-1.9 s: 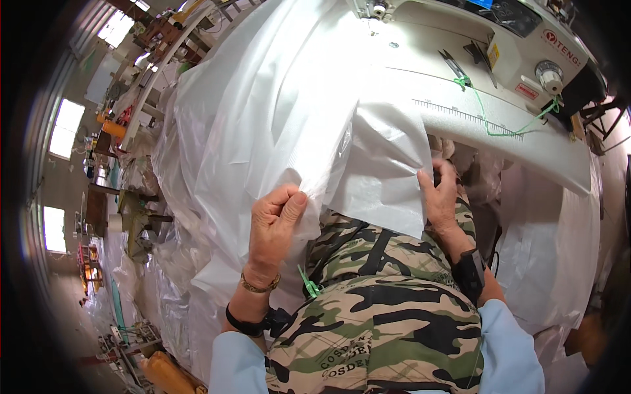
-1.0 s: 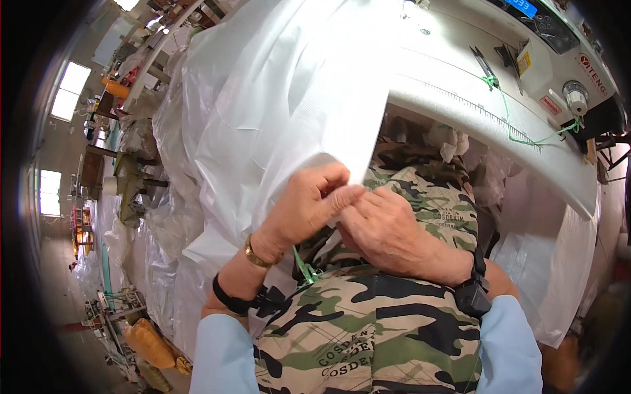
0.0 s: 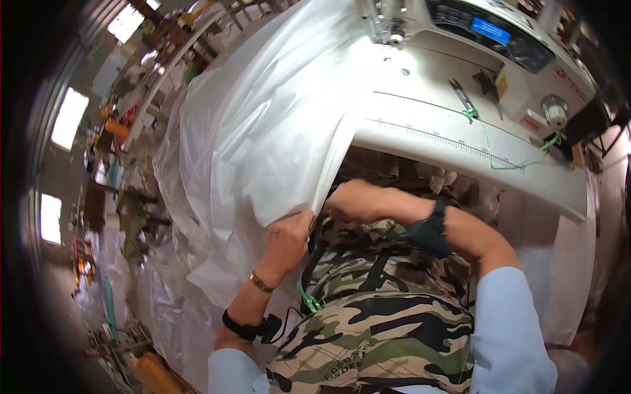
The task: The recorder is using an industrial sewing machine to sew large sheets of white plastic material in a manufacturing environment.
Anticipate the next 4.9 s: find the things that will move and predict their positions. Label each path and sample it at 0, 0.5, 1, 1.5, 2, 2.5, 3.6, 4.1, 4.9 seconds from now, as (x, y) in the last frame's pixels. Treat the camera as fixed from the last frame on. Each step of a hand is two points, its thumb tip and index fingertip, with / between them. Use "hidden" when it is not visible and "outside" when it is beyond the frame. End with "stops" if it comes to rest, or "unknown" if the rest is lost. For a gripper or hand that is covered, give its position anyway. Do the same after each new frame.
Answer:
large white plastic sheet: (271, 133) (270, 156) (264, 160) (272, 155) (288, 139) (292, 107) (274, 106) (280, 128) (281, 146)
left hand: (308, 225)/(310, 221) (318, 223)/(320, 210) (328, 217)/(322, 208) (317, 222)/(321, 206) (335, 223)/(339, 216) (345, 204)/(337, 210) (387, 110)/(378, 91) (312, 223)/(310, 220) (205, 243)/(213, 229)
right hand: (339, 217)/(338, 213) (345, 178)/(345, 172) (346, 179)/(350, 170) (361, 149)/(368, 133) (367, 110)/(373, 97) (371, 111)/(383, 98) (384, 94)/(384, 83) (380, 136)/(395, 122) (374, 190)/(370, 187)

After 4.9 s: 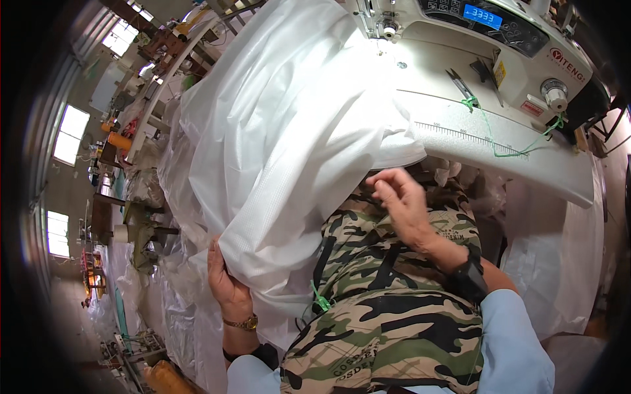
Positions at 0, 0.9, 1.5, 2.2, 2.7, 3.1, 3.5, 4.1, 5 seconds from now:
large white plastic sheet: (281, 148) (288, 141) (283, 151) (285, 156) (288, 136) (280, 147) (269, 159) (268, 168) (268, 144)
left hand: (211, 249)/(219, 234) (200, 157)/(195, 149) (329, 204)/(333, 200) (346, 191)/(344, 204) (329, 181)/(328, 169) (351, 184)/(346, 158) (355, 186)/(354, 153) (363, 136)/(361, 153) (347, 166)/(347, 174)
right hand: (377, 184)/(373, 181) (334, 267)/(337, 260) (353, 221)/(361, 220) (329, 255)/(325, 242) (326, 220)/(325, 215) (391, 151)/(394, 146) (375, 161)/(373, 148) (364, 162)/(358, 152) (358, 174)/(356, 167)

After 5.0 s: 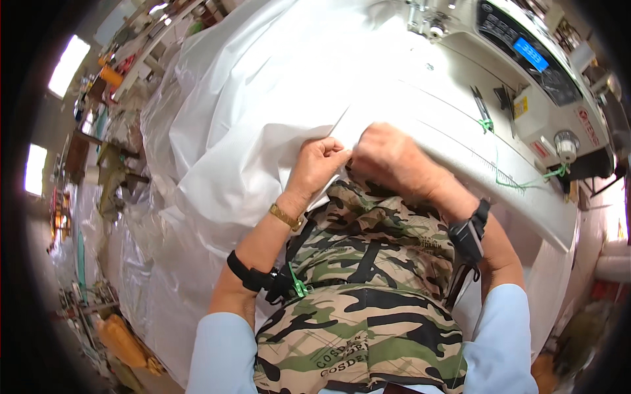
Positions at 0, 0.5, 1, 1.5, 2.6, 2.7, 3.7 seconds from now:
large white plastic sheet: (271, 108) (268, 126) (269, 131) (268, 124) (287, 80) (287, 79) (295, 66)
left hand: (347, 152)/(345, 160) (354, 159)/(351, 162) (354, 158)/(355, 132) (354, 157)/(365, 131) (372, 145)/(365, 147) (373, 142)/(365, 144) (383, 95)/(380, 94)
right hand: (359, 164)/(359, 156) (371, 149)/(366, 142) (370, 147)/(368, 142) (372, 128)/(375, 118) (385, 99)/(404, 81) (386, 98)/(404, 80) (410, 74)/(405, 71)

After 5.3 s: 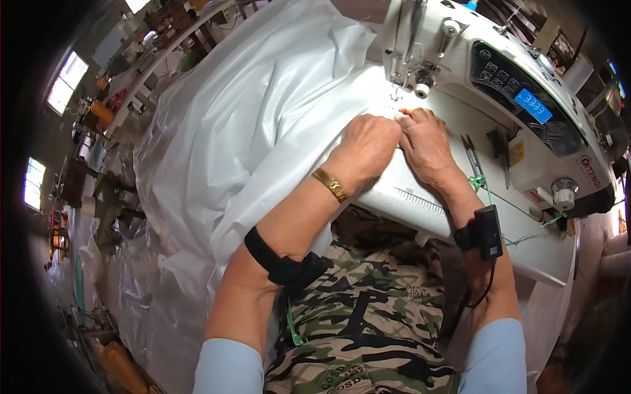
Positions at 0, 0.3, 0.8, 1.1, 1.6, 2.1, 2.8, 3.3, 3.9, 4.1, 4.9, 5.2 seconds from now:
large white plastic sheet: (251, 148) (288, 181) (283, 162) (260, 161) (253, 173) (233, 168) (195, 182) (217, 187) (263, 190) (254, 199) (258, 211) (256, 206)
left hand: (385, 136)/(383, 139) (306, 52)/(305, 41) (256, 102)/(257, 92) (198, 139)/(200, 129) (191, 176)/(177, 138) (300, 300)/(298, 292) (101, 298)/(99, 294) (135, 277)/(132, 276) (335, 265)/(330, 246) (326, 267)/(327, 250) (323, 253)/(319, 253) (335, 262)/(332, 259)
right hand: (400, 130)/(400, 118) (409, 135)/(410, 119) (393, 141)/(385, 131) (409, 141)/(403, 138) (359, 252)/(365, 232) (203, 242)/(191, 224) (273, 221)/(276, 213) (348, 265)/(330, 264) (364, 262)/(363, 272) (387, 254)/(390, 250) (330, 300)/(329, 300) (319, 309)/(327, 308)

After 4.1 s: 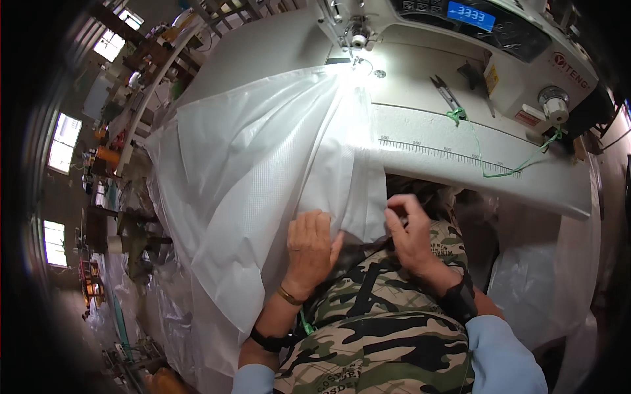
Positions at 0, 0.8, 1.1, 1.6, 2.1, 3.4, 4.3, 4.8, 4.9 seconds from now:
large white plastic sheet: (251, 182) (250, 186) (250, 184) (255, 180) (258, 182) (248, 164) (246, 166) stops
left hand: (333, 235)/(327, 216) (317, 215)/(314, 215) (332, 223)/(331, 222) (315, 215)/(316, 219) (352, 227)/(344, 229) (363, 85)/(348, 88) (356, 87)/(355, 87) (356, 86)/(354, 81) (355, 86)/(353, 81)
right hand: (388, 210)/(391, 206) (331, 259)/(333, 261) (324, 272)/(334, 272) (381, 211)/(391, 196) (350, 263)/(362, 260) (355, 193)/(364, 191) (351, 193)/(354, 186) (345, 189)/(351, 183) (344, 189)/(351, 184)

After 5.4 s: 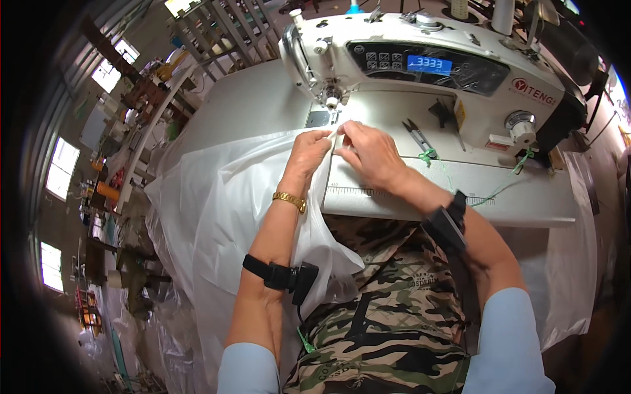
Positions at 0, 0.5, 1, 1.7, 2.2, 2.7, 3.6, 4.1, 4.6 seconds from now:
large white plastic sheet: (232, 222) (234, 215) (235, 217) (236, 216) (236, 217) (237, 221) (238, 221) (248, 238) (256, 247)
left hand: (330, 140)/(336, 135) (331, 141)/(335, 133) (335, 148)/(333, 138) (330, 143)/(331, 131) (333, 142)/(334, 139) (334, 150)/(333, 136) (332, 141)/(330, 133) (338, 267)/(330, 252) (314, 288)/(306, 277)
right hand: (339, 151)/(345, 135) (340, 128)/(338, 126) (336, 128)/(336, 128) (343, 127)/(341, 127) (349, 136)/(345, 132) (344, 137)/(343, 129) (344, 148)/(343, 142) (355, 261)/(356, 251) (375, 287)/(373, 284)

